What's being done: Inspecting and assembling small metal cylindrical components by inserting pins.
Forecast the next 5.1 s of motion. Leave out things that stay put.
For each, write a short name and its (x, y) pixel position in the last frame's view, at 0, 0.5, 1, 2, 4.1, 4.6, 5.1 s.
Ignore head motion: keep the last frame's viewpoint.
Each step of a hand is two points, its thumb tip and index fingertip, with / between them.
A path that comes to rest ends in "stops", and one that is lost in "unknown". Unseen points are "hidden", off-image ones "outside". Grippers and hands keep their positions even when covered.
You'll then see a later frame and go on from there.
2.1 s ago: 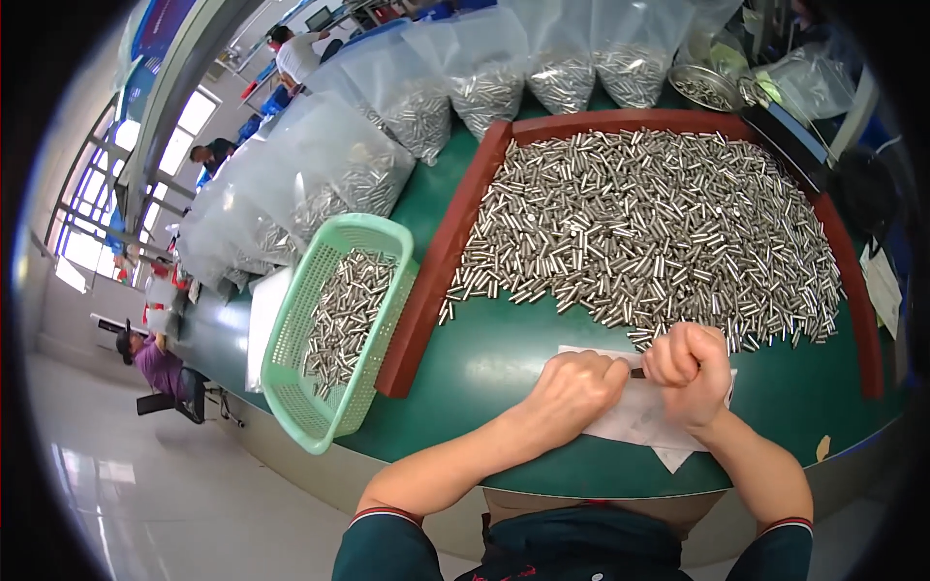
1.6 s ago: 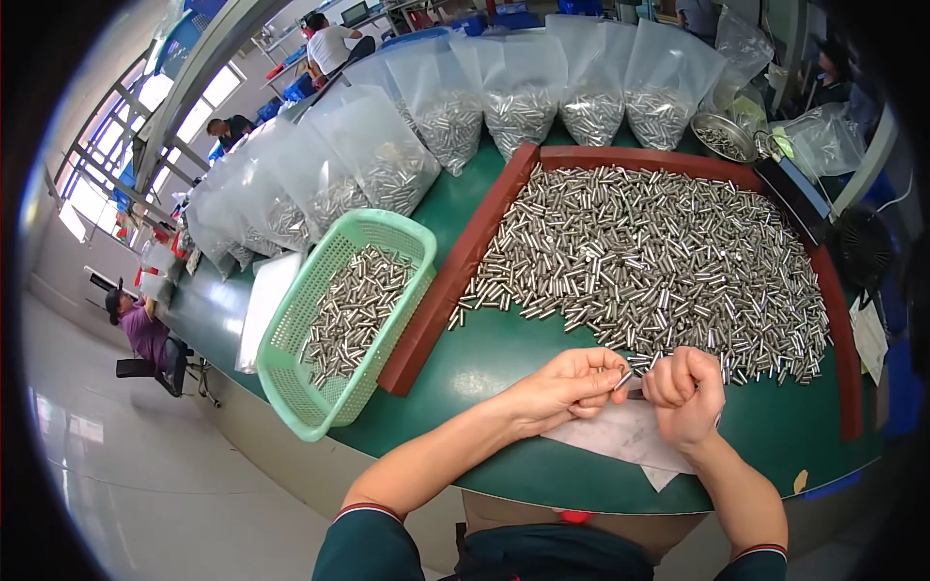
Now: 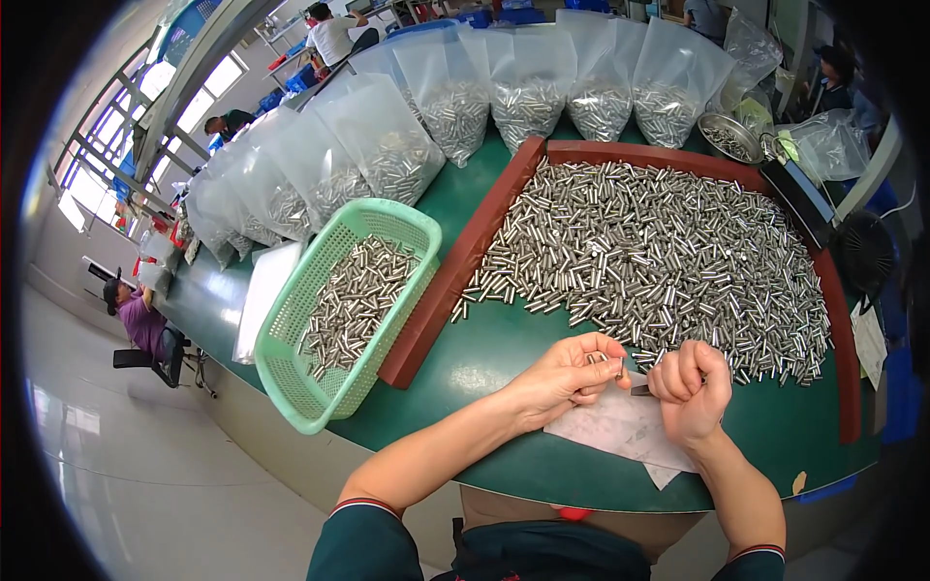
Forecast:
left hand: (616, 361)/(618, 358) (613, 359)/(623, 356) (606, 346)/(608, 355) (390, 256)/(381, 241) (602, 395)/(604, 386) (602, 396)/(602, 385) unknown
right hand: (695, 344)/(693, 389) (695, 343)/(693, 389) (695, 343)/(692, 389) (684, 345)/(686, 388) stops

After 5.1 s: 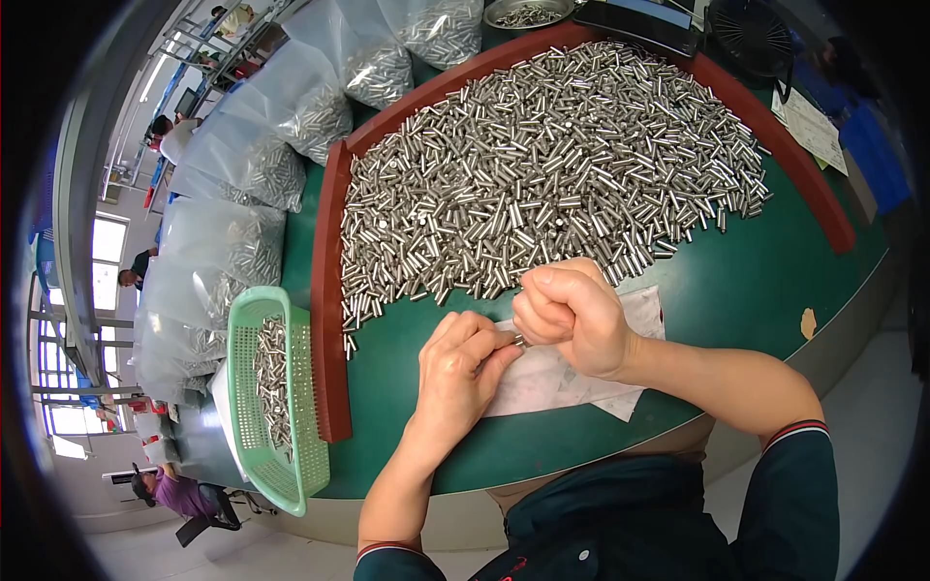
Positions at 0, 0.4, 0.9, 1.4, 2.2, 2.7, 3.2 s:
small silver metal cylinder: (518, 340) (518, 339) (519, 339) (518, 339) hidden hidden (486, 319)
right hand: (535, 275)/(573, 320) (518, 293)/(556, 334) (534, 271)/(572, 318) (537, 266)/(571, 314) (520, 288)/(557, 331) (525, 283)/(559, 326) (537, 275)/(571, 318)

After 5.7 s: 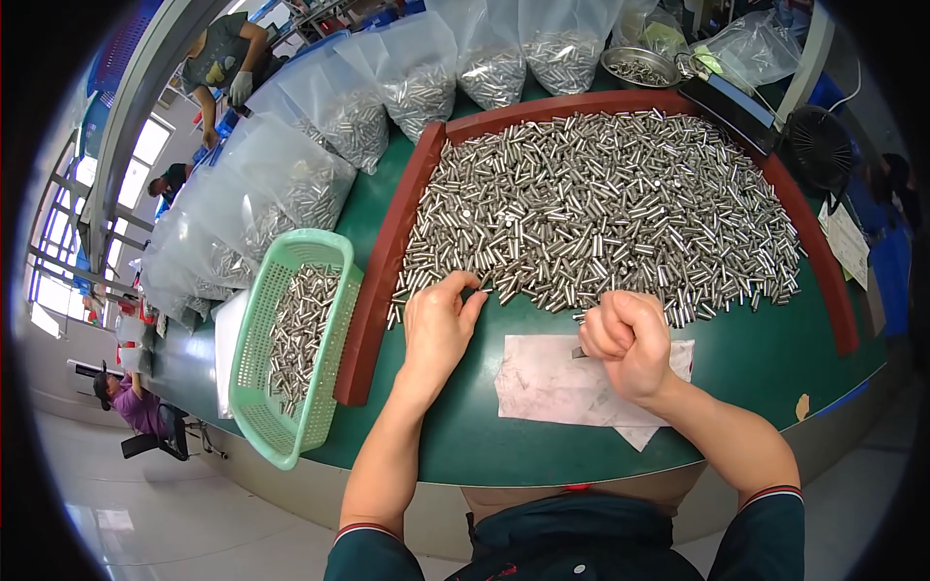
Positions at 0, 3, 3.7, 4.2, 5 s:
small silver metal cylinder: hidden (565, 357) (553, 341) (544, 327) hidden
left hand: (477, 297)/(468, 290) (551, 362)/(545, 358) (555, 362)/(545, 361) (535, 332)/(538, 328) (503, 305)/(493, 301)
right hand: (614, 299)/(630, 344) (622, 297)/(635, 345) (595, 314)/(615, 358) (605, 308)/(623, 351) (610, 300)/(628, 349)

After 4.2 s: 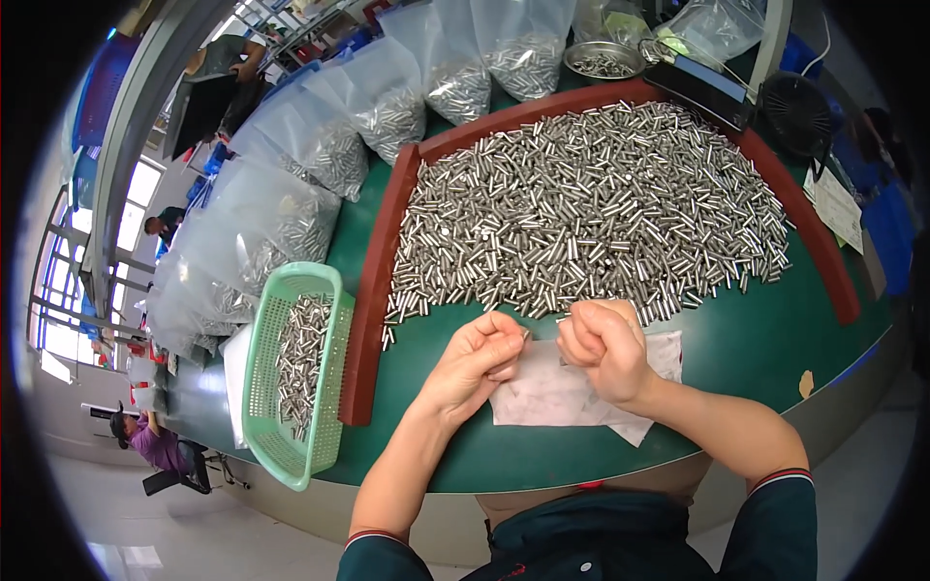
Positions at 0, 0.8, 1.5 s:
left hand: (517, 339)/(520, 335) (487, 315)/(477, 313) (538, 364)/(535, 358)

